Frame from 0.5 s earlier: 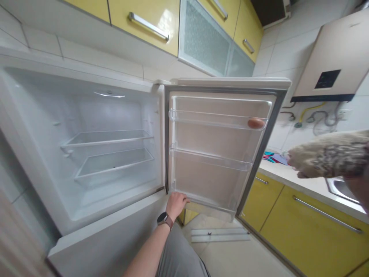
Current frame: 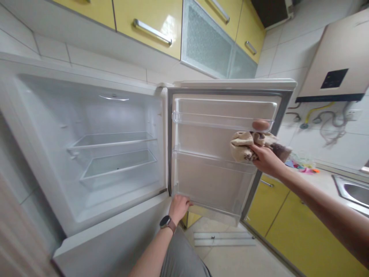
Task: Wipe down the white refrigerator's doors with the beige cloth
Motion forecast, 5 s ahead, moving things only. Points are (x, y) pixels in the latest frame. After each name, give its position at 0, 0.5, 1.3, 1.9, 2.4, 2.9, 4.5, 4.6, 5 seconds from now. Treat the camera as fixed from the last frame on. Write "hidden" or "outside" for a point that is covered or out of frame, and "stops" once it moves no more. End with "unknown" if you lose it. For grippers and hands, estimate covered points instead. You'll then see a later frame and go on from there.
beige cloth with brown pattern: (254, 146) (227, 142) (193, 137) (228, 148) (228, 148) (227, 147) hidden (289, 113) (269, 165)

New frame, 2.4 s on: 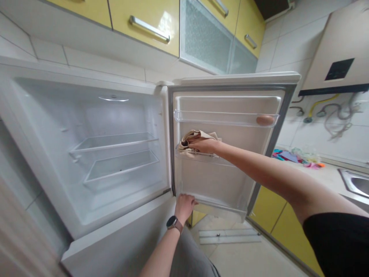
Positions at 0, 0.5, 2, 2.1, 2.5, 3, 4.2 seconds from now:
beige cloth with brown pattern: (231, 145) (231, 145) hidden (295, 107) (275, 162) (258, 203) (282, 149)

